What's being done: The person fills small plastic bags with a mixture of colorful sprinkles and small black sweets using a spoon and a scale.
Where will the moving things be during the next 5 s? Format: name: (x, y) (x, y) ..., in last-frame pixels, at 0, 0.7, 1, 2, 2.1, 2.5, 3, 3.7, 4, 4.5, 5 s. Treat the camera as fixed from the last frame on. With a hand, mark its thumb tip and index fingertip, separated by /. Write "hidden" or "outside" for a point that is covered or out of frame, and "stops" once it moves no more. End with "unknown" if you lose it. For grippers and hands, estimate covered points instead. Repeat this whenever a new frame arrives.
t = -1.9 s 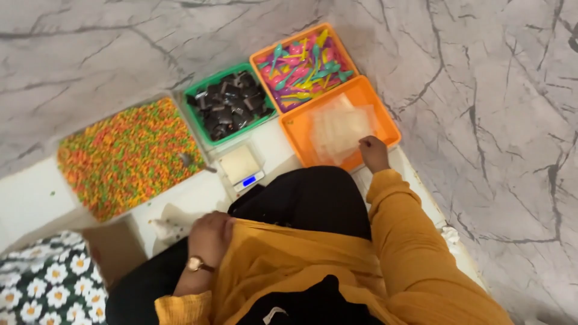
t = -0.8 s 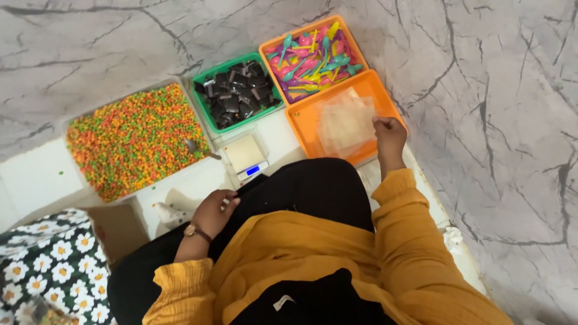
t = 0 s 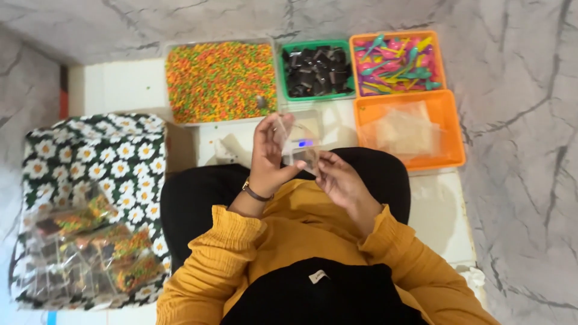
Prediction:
small clear plastic zip bag: (297, 144) (288, 186) (282, 198) (298, 204) (299, 204) (303, 200) (303, 204) (291, 216) (292, 192) (242, 136) (246, 135)
left hand: (307, 163)/(275, 114) (296, 212)/(303, 147) (288, 212)/(318, 161) (296, 216)/(325, 170) (298, 215)/(324, 170) (307, 217)/(329, 173) (308, 216)/(324, 189) (311, 215)/(319, 199) (310, 197)/(313, 171) (256, 145)/(235, 120) (258, 145)/(240, 120)
right hand: (320, 164)/(320, 154) (300, 187)/(297, 175) (293, 187)/(293, 175) (303, 191)/(313, 181) (307, 187)/(314, 180) (311, 187)/(316, 190) (308, 223)/(320, 213) (305, 217)/(314, 216) (322, 196)/(317, 183) (365, 103)/(370, 101) (381, 87)/(374, 84)

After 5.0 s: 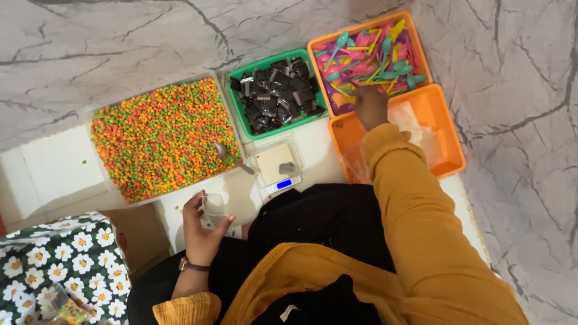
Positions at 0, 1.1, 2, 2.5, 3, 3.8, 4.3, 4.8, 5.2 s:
small clear plastic zip bag: (213, 209) (211, 226) (169, 178) (185, 175) (198, 171) (196, 164) (192, 164) (198, 164) (205, 164)
metal spoon: (231, 157) (231, 157) (226, 139) (224, 115) (240, 142) (197, 160) (230, 152) (239, 151) (236, 143)
small teal plastic spoon: hidden (213, 231) (179, 180) (198, 177) (200, 173) hidden hidden hidden hidden
left hand: (231, 217)/(202, 194) (241, 227)/(201, 213) (203, 181)/(162, 165) (217, 179)/(183, 155) (219, 177)/(189, 155) (213, 170)/(184, 152) (207, 168)/(181, 152) (215, 174)/(188, 154) (220, 176)/(196, 156)
right hand: (359, 96)/(351, 93) (245, 230)/(222, 226) (244, 142)/(244, 138) (247, 116)/(240, 112) (262, 131)/(259, 132) (216, 155)/(207, 152) (257, 153)/(252, 150) (269, 145)/(264, 143) (268, 131)/(262, 128)

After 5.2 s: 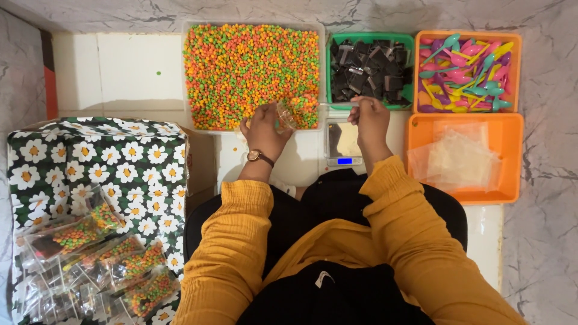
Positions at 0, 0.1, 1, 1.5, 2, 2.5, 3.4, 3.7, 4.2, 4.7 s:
small clear plastic zip bag: (281, 116) (281, 117) (272, 108) (277, 111) (283, 115) (278, 110) (280, 111) (284, 115) stops
metal spoon: (325, 105) (321, 108) (310, 107) (314, 115) (329, 102) (314, 92) (320, 116) (330, 107) (319, 106) (318, 105)
small teal plastic spoon: hidden hidden (272, 111) (276, 115) (280, 123) (280, 120) (280, 114) (281, 121) hidden hidden
left hand: (291, 133)/(275, 105) (293, 132)/(276, 105) (292, 116)/(258, 87) (298, 120)/(267, 88) (300, 133)/(278, 100) (292, 118)/(268, 91) (298, 118)/(270, 86) (298, 127)/(277, 96) (299, 128)/(278, 101) (299, 126)/(275, 98)
right hand: (360, 104)/(354, 99) (355, 103)/(349, 99) (332, 117)/(330, 111) (340, 116)/(333, 114) (364, 97)/(356, 95) (353, 98)/(346, 92) (347, 120)/(340, 116) (364, 108)/(357, 105) (350, 105)/(342, 103) (352, 108)/(345, 104)

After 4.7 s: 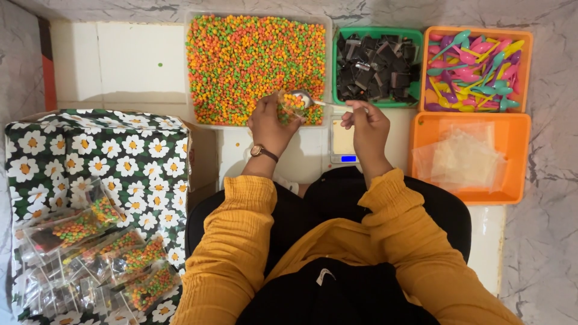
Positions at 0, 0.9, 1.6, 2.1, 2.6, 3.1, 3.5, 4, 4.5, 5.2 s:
small clear plastic zip bag: (288, 108) (296, 112) (325, 142) (371, 139) (359, 132) (359, 132) (356, 132) (380, 135) (318, 124) (277, 113)
metal spoon: (322, 103) (317, 121) stops
small teal plastic spoon: hidden (297, 113) hidden hidden (367, 135) hidden hidden hidden hidden hidden
left hand: (302, 123)/(277, 94) (313, 126)/(295, 89) (335, 169)/(328, 126) (299, 171)/(277, 132) (256, 159)/(254, 142) (250, 155)/(251, 142) (251, 154)/(254, 142) (325, 182)/(312, 138) (336, 146)/(315, 118) (292, 130)/(267, 114)
right hand: (357, 106)/(350, 102) (342, 121)/(353, 101) (336, 140)/(339, 133) (397, 134)/(404, 133) (401, 124)/(399, 123) (409, 125)/(413, 120) (382, 133)/(384, 129) (395, 140)/(398, 139) (397, 139)/(399, 134) (405, 134)/(410, 125)

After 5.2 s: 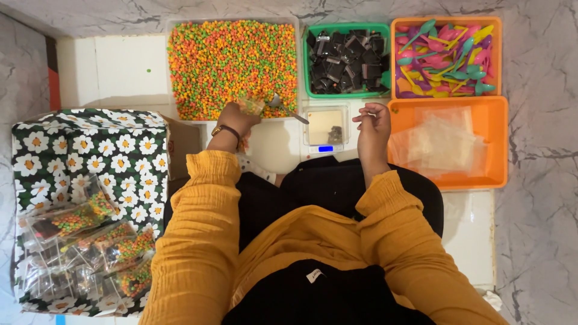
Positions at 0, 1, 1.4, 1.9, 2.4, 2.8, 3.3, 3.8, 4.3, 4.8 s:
small clear plastic zip bag: (251, 107) (312, 131) (343, 124) (336, 123) (336, 123) (344, 116) (277, 128) (265, 114) (258, 110) (263, 103)
metal spoon: (285, 108) (285, 108) (285, 108) (285, 108) (285, 108) (285, 108) (285, 108) (288, 111) (291, 103) (289, 86)
small teal plastic spoon: hidden (312, 129) (355, 121) (347, 121) (347, 121) (353, 113) (273, 132) (259, 115) (253, 113) (256, 104)
left hand: (262, 120)/(240, 108) (324, 150)/(313, 106) (277, 155)/(256, 116) (268, 145)/(250, 114) (268, 146)/(251, 115) (281, 158)/(266, 121) (283, 138)/(262, 112) (278, 120)/(251, 91) (268, 120)/(245, 90) (271, 108)/(247, 78)
right hand: (365, 116)/(367, 107) (317, 137)/(319, 133) (367, 119)/(369, 113) (374, 112)/(376, 113) (362, 114)/(371, 119) (360, 113)/(360, 112) (294, 127)/(294, 123) (298, 115)/(317, 101) (314, 115)/(312, 111) (321, 105)/(315, 98)

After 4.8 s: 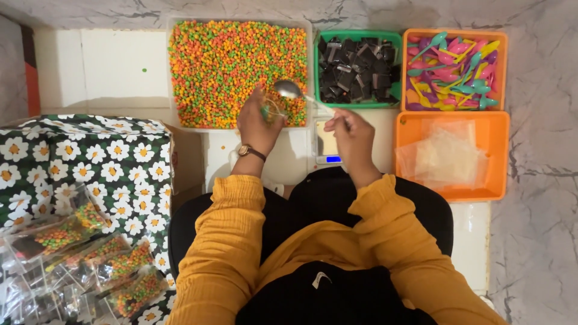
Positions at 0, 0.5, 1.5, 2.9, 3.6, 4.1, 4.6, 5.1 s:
small clear plastic zip bag: (272, 110) (258, 105) (300, 133) (331, 266) (320, 272) (323, 299) (332, 324) outside
metal spoon: (308, 98) (306, 118) hidden hidden hidden hidden hidden hidden
small teal plastic spoon: (265, 112) (259, 102) (297, 128) (316, 272) hidden hidden hidden hidden
small black sweet packet: hidden hidden (344, 127) (346, 312) outside outside outside outside
left hand: (283, 118)/(260, 86) (283, 105)/(234, 77) (317, 147)/(293, 107) (338, 295)/(331, 275) (337, 289)/(308, 282) outside/(325, 314) outside outside
right hand: (340, 119)/(333, 112) (342, 92)/(342, 92) (353, 134)/(351, 124) (358, 306)/(356, 297) outside outside outside outside

